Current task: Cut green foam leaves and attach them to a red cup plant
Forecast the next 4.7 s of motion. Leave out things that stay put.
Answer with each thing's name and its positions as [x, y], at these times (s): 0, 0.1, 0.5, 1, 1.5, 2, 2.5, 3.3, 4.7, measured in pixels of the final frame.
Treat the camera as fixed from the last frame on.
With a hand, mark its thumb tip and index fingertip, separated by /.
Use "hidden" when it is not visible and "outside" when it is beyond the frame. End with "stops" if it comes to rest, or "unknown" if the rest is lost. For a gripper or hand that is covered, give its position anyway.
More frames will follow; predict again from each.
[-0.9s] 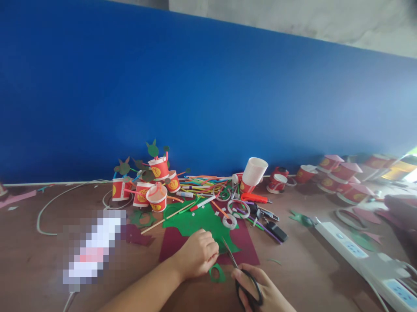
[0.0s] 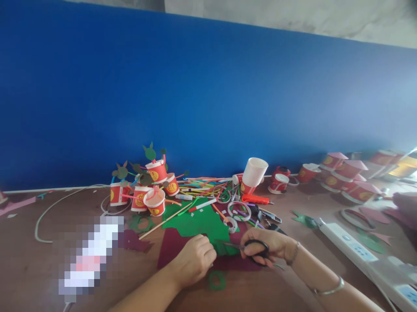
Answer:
black-handled scissors: [246, 249] [248, 247] [239, 238] [237, 236] [220, 217] [211, 216] [201, 227] stops
small green foam piece: hidden hidden [220, 246] [219, 246] [208, 231] [199, 214] [194, 214] stops
left hand: [215, 257]/[210, 263] [215, 257]/[211, 263] [214, 256]/[210, 263] [213, 253]/[210, 261] [200, 231]/[203, 236] [199, 218]/[194, 225] [190, 212]/[190, 222] stops
right hand: [243, 252]/[244, 259] [246, 251]/[246, 257] [241, 246]/[240, 250] [236, 246]/[237, 248] [217, 222]/[215, 217] [200, 223]/[206, 213] [195, 230]/[193, 230] [194, 231]/[193, 231] [194, 230]/[197, 232]

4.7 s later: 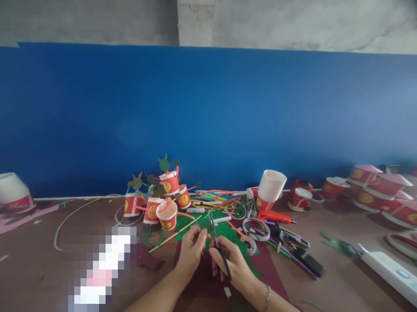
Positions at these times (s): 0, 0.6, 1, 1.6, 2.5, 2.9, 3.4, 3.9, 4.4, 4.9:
black-handled scissors: [218, 247] [217, 247] [218, 248] [217, 248] [217, 248] [221, 243] [231, 234] [225, 238] [216, 251] [216, 250]
small green foam piece: [208, 231] [206, 228] [204, 227] [205, 228] [203, 228] [204, 230] [216, 236] [211, 230] [207, 230] [207, 231]
left hand: [206, 229]/[204, 242] [204, 228]/[204, 241] [203, 226]/[203, 241] [203, 228]/[203, 241] [199, 225]/[199, 238] [202, 226]/[201, 240] [216, 238]/[210, 243] [210, 231]/[207, 239] [206, 229]/[205, 237] [207, 230]/[205, 238]
right hand: [209, 248]/[211, 252] [208, 248]/[211, 254] [207, 249]/[211, 255] [207, 250]/[211, 253] [207, 251]/[211, 257] [212, 243]/[215, 249] [223, 231]/[225, 240] [216, 238]/[218, 244] [207, 255]/[209, 259] [208, 254]/[210, 257]

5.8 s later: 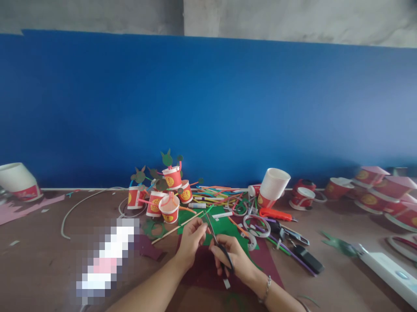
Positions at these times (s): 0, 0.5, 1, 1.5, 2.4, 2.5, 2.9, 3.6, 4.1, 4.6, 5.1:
black-handled scissors: [217, 244] [217, 245] [217, 245] [217, 245] [217, 245] [216, 245] [217, 245] [218, 243] [219, 243] [221, 243] [230, 232]
small green foam piece: [207, 225] [207, 226] [207, 226] [208, 226] [208, 226] [208, 226] [208, 227] [208, 229] [209, 230] [209, 230] [215, 231]
right hand: [208, 246]/[211, 252] [208, 247]/[209, 251] [207, 247]/[210, 252] [208, 247]/[211, 253] [207, 248]/[211, 253] [207, 247]/[211, 253] [208, 247]/[212, 253] [208, 245]/[213, 253] [211, 247]/[213, 254] [213, 245]/[217, 251] [220, 233]/[222, 237]

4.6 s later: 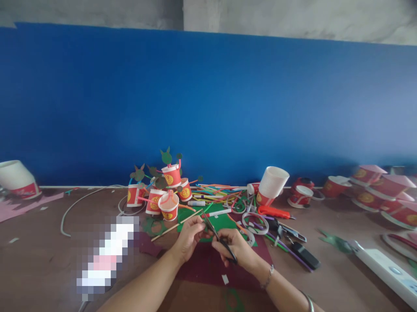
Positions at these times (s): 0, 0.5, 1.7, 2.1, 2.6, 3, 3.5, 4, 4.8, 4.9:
black-handled scissors: [220, 240] [229, 230] [216, 241] stops
right hand: [212, 242]/[215, 248] [219, 231]/[221, 234] [206, 242]/[207, 246] [206, 242]/[208, 247] [207, 242]/[209, 247] stops

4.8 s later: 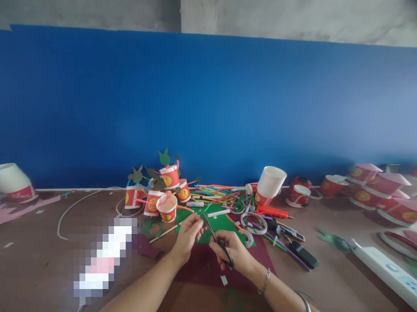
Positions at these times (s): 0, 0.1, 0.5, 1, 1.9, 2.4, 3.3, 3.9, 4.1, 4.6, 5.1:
black-handled scissors: [216, 240] [216, 240] [218, 240] [218, 239] [227, 230] [223, 231] [223, 238] stops
small green foam piece: [203, 221] [204, 222] [205, 223] [204, 223] [215, 231] [212, 225] [201, 221] [204, 222] stops
left hand: [204, 221]/[201, 228] [205, 222]/[202, 229] [205, 223]/[201, 230] [204, 221]/[201, 226] [216, 233]/[210, 235] [211, 224]/[204, 232] [203, 218]/[199, 225] [206, 221]/[201, 230] stops
right hand: [208, 243]/[212, 250] [208, 243]/[211, 249] [209, 243]/[214, 250] [210, 241]/[215, 248] [215, 230]/[219, 231] [213, 233]/[218, 235] [220, 247]/[225, 251] [217, 245]/[221, 249] [217, 246]/[219, 247] stops

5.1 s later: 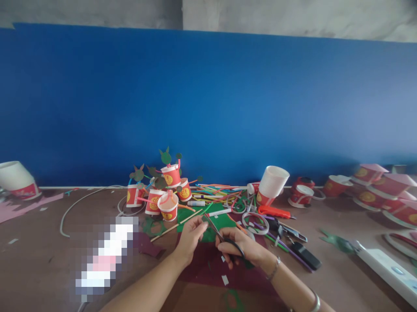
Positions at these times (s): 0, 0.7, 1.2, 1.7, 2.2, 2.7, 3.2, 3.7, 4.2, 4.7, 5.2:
black-handled scissors: [223, 239] [224, 239] [223, 239] [221, 239] [221, 239] [221, 239] [222, 239] [225, 241] [226, 232] [228, 229] [233, 225]
small green foam piece: [207, 222] [207, 221] [207, 222] [208, 225] [209, 226] [209, 229] [210, 231] [210, 235] [213, 235] [216, 232] [217, 233]
left hand: [208, 222]/[203, 231] [209, 222]/[203, 231] [208, 222]/[202, 231] [209, 224]/[204, 231] [210, 226]/[205, 231] [211, 228]/[204, 233] [211, 229]/[204, 233] [209, 234]/[209, 234] [213, 234]/[208, 236] [215, 230]/[209, 239] [203, 240]/[212, 233]
right hand: [217, 247]/[219, 247] [217, 245]/[221, 248] [216, 245]/[221, 248] [214, 245]/[219, 248] [213, 244]/[217, 247] [214, 245]/[217, 247] [215, 245]/[220, 250] [219, 249]/[224, 252] [218, 238]/[222, 241] [220, 234]/[222, 237] [225, 227]/[225, 229]

